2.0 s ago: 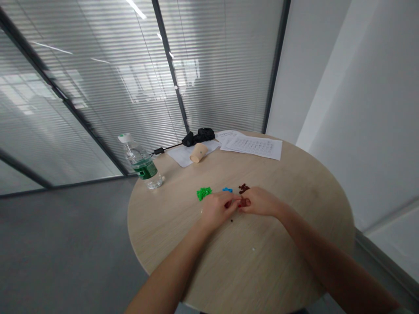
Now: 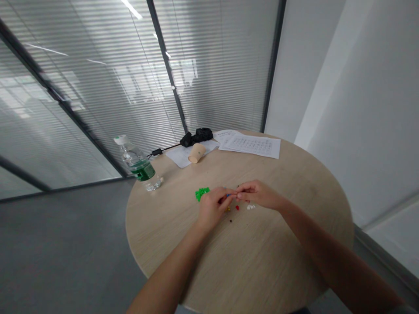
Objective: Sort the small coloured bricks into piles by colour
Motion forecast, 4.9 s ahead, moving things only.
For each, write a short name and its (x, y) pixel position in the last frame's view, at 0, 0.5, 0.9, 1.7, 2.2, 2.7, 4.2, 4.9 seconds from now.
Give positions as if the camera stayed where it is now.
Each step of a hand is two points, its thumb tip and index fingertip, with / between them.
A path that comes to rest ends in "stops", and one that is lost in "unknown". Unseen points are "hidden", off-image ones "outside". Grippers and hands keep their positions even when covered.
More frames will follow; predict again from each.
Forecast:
pile of brown bricks: (242, 189) (242, 189) (242, 189) (242, 189) (242, 189) (242, 189) (245, 192) (271, 201)
left hand: (235, 195)/(236, 195) (234, 200)/(236, 202) (229, 220)/(234, 221) (230, 213)/(234, 216) (237, 223)/(239, 225) (214, 194)/(216, 194) (200, 219)/(200, 214) (202, 220)/(200, 215)
right hand: (237, 197)/(233, 199) (249, 200)/(253, 204) (255, 206)/(263, 206) (243, 196)/(247, 200) (242, 194)/(241, 197) (246, 193)/(245, 196) (236, 196)/(231, 193) (275, 211)/(268, 211)

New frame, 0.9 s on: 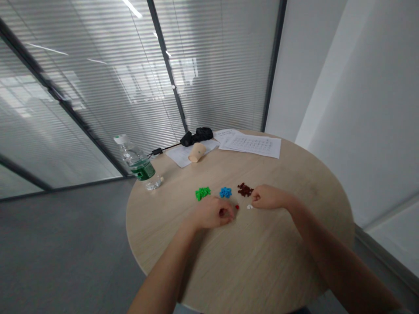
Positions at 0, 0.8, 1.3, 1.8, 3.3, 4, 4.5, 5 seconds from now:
pile of brown bricks: (245, 189) (245, 189) (245, 189) (245, 189) (245, 192) (270, 201) (294, 209) (294, 209)
small pile of white bricks: (249, 207) (249, 207) (249, 207) (249, 207) (249, 207) (249, 207) (271, 237) (279, 245)
left hand: (229, 220)/(234, 221) (230, 212)/(234, 215) (237, 223)/(239, 224) (214, 193)/(216, 193) (200, 218)/(200, 213) (202, 220)/(200, 214) stops
right hand: (255, 206)/(263, 206) (243, 195)/(247, 200) (242, 194)/(241, 197) (246, 193)/(245, 195) (236, 196)/(231, 193) (275, 211)/(268, 211) (272, 240)/(261, 236) (286, 235)/(274, 225)

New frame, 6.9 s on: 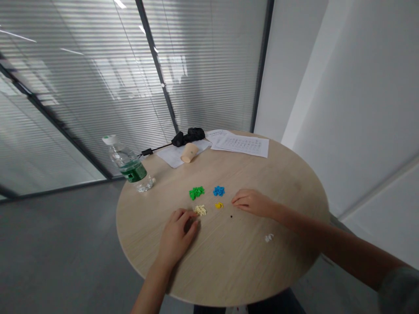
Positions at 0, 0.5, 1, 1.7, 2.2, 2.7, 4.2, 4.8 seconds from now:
left hand: (198, 221)/(198, 218) (197, 219)/(199, 215) (221, 207)/(224, 207) (243, 202)/(245, 206) (262, 211)/(264, 217) (250, 210)/(255, 211) (198, 217)/(200, 210) (208, 216)/(208, 207)
right hand: (235, 206)/(232, 210) (267, 200)/(265, 204) (280, 200)/(274, 200) (285, 204)/(279, 204) (277, 201)/(270, 198) (272, 203)/(265, 202) (257, 224)/(253, 227) (230, 218)/(229, 224)

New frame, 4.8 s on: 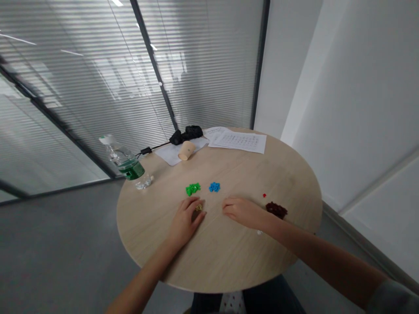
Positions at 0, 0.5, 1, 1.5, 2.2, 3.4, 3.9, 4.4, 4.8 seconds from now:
pile of blue bricks: (214, 187) (214, 187) (214, 187) (214, 187) (214, 187) (214, 187) (218, 186) (234, 182) (248, 179)
pile of cream bricks: (198, 207) hidden hidden hidden hidden (246, 197) stops
left hand: (203, 212)/(203, 203) (213, 208)/(216, 202) (229, 203)/(233, 204) (253, 193)/(255, 196) (256, 196)/(257, 191) (242, 202)/(241, 183) (221, 187)/(219, 177) (240, 178)/(244, 176) (245, 171)/(249, 169)
right hand: (224, 213)/(223, 218) (246, 199)/(247, 205) (258, 190)/(257, 196) (261, 188)/(260, 192) (267, 194)/(266, 197) (244, 200)/(235, 196) (252, 182)/(245, 180) (255, 175)/(250, 175) (256, 175)/(252, 174)

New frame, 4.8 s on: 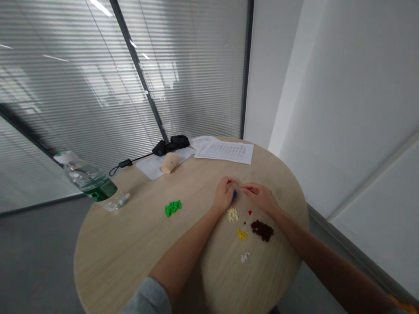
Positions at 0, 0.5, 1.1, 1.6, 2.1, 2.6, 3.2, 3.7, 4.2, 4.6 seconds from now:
pile of green bricks: (173, 208) (179, 206) (214, 197) (229, 195) (225, 200) stops
pile of blue bricks: (234, 194) (248, 201) stops
left hand: (232, 185)/(236, 183) (188, 207)/(183, 195) (219, 197)/(223, 197) (235, 196)/(239, 197) (217, 195)/(217, 185) (188, 232)/(183, 213) (191, 249)/(188, 226) (196, 252)/(192, 226) stops
right hand: (243, 190)/(240, 188) (220, 208)/(217, 203) (237, 204)/(233, 204) (240, 203)/(238, 204) (243, 193)/(239, 191) (201, 240)/(194, 219) (195, 256)/(196, 230) (201, 246)/(199, 226) stops

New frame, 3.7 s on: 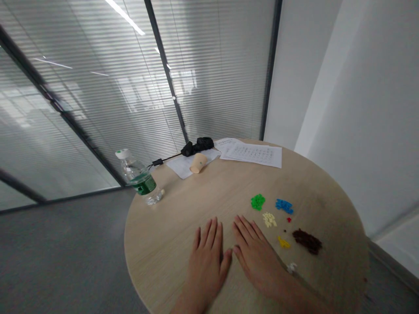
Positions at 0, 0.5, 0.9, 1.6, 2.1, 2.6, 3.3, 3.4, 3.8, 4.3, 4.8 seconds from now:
pile of green bricks: (257, 201) (257, 201) (257, 201) (257, 201) (257, 201) (259, 206) (234, 217) (236, 219) (235, 226) (228, 217) (226, 218)
pile of blue bricks: (284, 206) (284, 206) (284, 206) (284, 206) (284, 206) (267, 209) (243, 212) (244, 214) (235, 217) (229, 207) (232, 205)
pile of brown bricks: (307, 242) (307, 242) (307, 242) (307, 242) (295, 234) (277, 216) (257, 217) (259, 219) (242, 215) (242, 221) (242, 222)
pile of cream bricks: (269, 220) (269, 220) (269, 220) (269, 220) (269, 220) (267, 215) (253, 229) (254, 230) (243, 223) (239, 218) (238, 220)
pile of yellow bricks: (283, 242) (283, 242) (283, 242) (283, 242) (283, 242) (269, 223) (260, 234) (262, 234) (249, 225) hidden hidden
left hand: (230, 251)/(225, 225) (232, 251)/(225, 225) (232, 251)/(225, 226) (228, 251)/(225, 226) (276, 268)/(258, 208) (272, 239)/(262, 188) (244, 258)/(229, 201) (246, 259)/(233, 200) (248, 250)/(239, 197) (238, 221)/(230, 192) (226, 197)/(229, 193)
right hand: (235, 246)/(231, 225) (236, 246)/(232, 226) (236, 246)/(232, 226) (252, 271)/(246, 226) (278, 247)/(284, 209) (267, 232)/(256, 197) (261, 242)/(244, 204) (273, 257)/(256, 208) (237, 233)/(231, 203) (234, 206)/(226, 199) (227, 225)/(221, 207)

